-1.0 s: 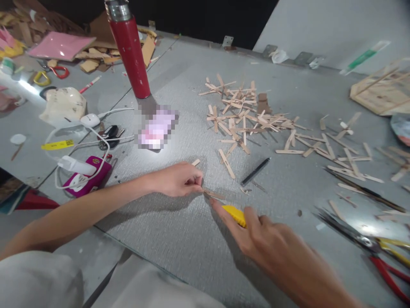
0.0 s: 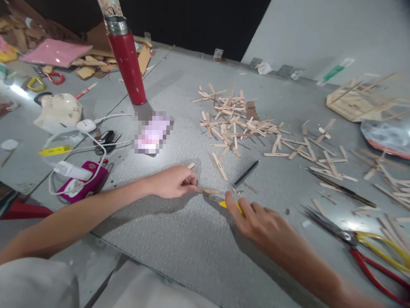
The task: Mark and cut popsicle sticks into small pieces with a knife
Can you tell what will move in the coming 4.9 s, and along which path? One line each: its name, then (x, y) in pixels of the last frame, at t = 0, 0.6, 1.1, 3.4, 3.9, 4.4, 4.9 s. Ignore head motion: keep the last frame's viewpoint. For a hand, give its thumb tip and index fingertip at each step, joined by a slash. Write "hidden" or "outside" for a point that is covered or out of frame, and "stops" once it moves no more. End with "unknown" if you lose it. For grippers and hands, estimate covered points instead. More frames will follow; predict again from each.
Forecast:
yellow utility knife: (231, 206) (228, 201) (226, 206) (243, 212) stops
wooden popsicle stick: (206, 191) (205, 187) (205, 187) (225, 184) (226, 184) (223, 179) (212, 173)
left hand: (198, 191)/(189, 193) (198, 189)/(189, 191) (198, 189)/(188, 191) (197, 184)/(208, 191) (203, 187)/(208, 189) (202, 183)/(205, 184) (206, 173)/(201, 176)
right hand: (249, 209)/(226, 196) (244, 203)/(229, 197) (240, 211)/(229, 207) unknown

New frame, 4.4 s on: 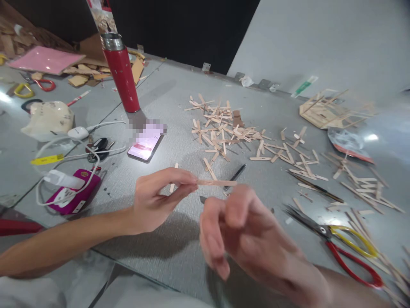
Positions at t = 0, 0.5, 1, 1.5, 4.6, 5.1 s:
yellow utility knife: (231, 212) (231, 212) (231, 212) (245, 198) hidden (233, 205)
wooden popsicle stick: (213, 182) (204, 177) (203, 176) (200, 188) (198, 196) (201, 192)
left hand: (195, 187)/(197, 187) (198, 177)/(193, 180) (198, 171)/(194, 178) (195, 188)/(189, 191) (196, 214)/(202, 189) (191, 191)/(192, 198)
right hand: (239, 235)/(227, 227) (230, 218)/(231, 225) (240, 203)/(235, 196) (242, 204)/(231, 192) unknown

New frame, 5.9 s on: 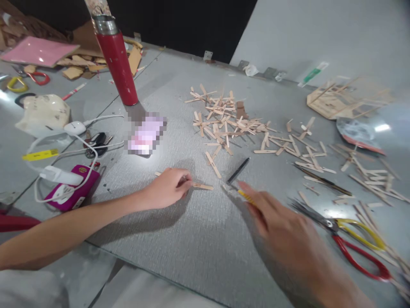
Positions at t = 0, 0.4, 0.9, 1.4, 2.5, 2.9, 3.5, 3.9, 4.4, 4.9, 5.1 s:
yellow utility knife: (247, 198) (336, 183) (341, 199) stops
slim dark metal craft knife: (324, 181) (324, 181) (324, 181) (322, 175) (276, 189) (254, 194) (224, 210) (219, 215) stops
left hand: (193, 183)/(189, 193) (191, 183)/(189, 191) (193, 183)/(188, 190) (195, 183)/(189, 191) (193, 183)/(189, 191) (192, 185)/(187, 193) (196, 191)/(187, 205) stops
right hand: (253, 205)/(243, 183) (333, 181)/(341, 173) (371, 176)/(359, 169) (339, 183)/(326, 182) (273, 186)/(262, 189) (252, 197)/(241, 197) (222, 212)/(210, 194) (218, 218)/(206, 197) stops

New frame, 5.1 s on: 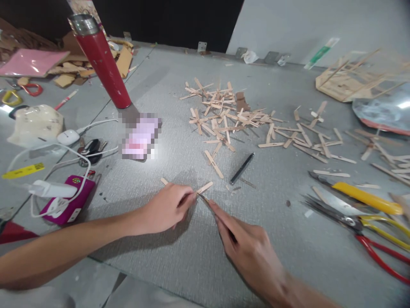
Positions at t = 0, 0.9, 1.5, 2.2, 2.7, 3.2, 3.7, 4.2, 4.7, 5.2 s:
slim dark metal craft knife: (220, 220) (219, 212) (222, 214) (221, 215) (220, 213) (211, 207) (211, 201) (210, 196) (209, 195) (207, 202)
right hand: (221, 223)/(208, 203) (224, 218)/(207, 202) (224, 216)/(210, 202) (224, 220)/(208, 199) (224, 220)/(208, 201) (235, 230)/(209, 206) unknown

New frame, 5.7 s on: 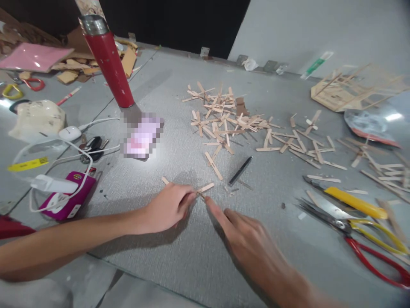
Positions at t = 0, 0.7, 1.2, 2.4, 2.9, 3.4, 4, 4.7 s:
wooden popsicle stick: (204, 189) (199, 186) (198, 181) (199, 182) (200, 183) (199, 181) (201, 181) (198, 177)
slim dark metal craft knife: (208, 203) (224, 195) (209, 198) (207, 198) (211, 195) (205, 189) (211, 193) (228, 180)
left hand: (196, 195)/(186, 212) (195, 193)/(186, 210) (195, 190)/(186, 206) (195, 191)/(188, 209) (196, 193)/(188, 208) (196, 192)/(187, 207) (197, 190)/(188, 205) (196, 188)/(188, 202)
right hand: (237, 227)/(205, 201) (237, 213)/(219, 183) (225, 213)/(209, 188) (224, 212)/(203, 190) (232, 212)/(200, 188) (225, 195)/(199, 189) (215, 197)/(203, 184) (229, 194)/(228, 168)

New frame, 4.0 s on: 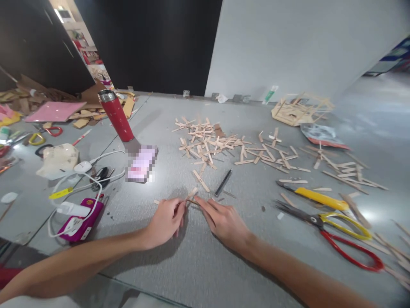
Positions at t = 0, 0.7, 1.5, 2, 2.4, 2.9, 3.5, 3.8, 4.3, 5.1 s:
wooden popsicle stick: (191, 196) (188, 192) (185, 187) (189, 194) (190, 198) (188, 202) (190, 197) stops
slim dark metal craft knife: (201, 206) (210, 192) (206, 197) (201, 201) (200, 206) (200, 208) (200, 206) (200, 209) (205, 208) (203, 204)
left hand: (188, 204)/(182, 218) (186, 202)/(182, 216) (184, 197)/(184, 206) (184, 198)/(185, 208) (182, 200)/(183, 207) (181, 199)/(181, 210) (183, 198)/(179, 211) (182, 199)/(176, 214) (185, 199)/(179, 214) (183, 202)/(178, 216)
right hand: (204, 209)/(194, 199) (214, 204)/(207, 182) (212, 204)/(203, 199) (205, 209)/(195, 197) (209, 212)/(198, 204) (209, 215)/(199, 206) (211, 215)/(196, 202) (214, 218)/(196, 203) (214, 214)/(196, 198) (216, 206)/(193, 201)

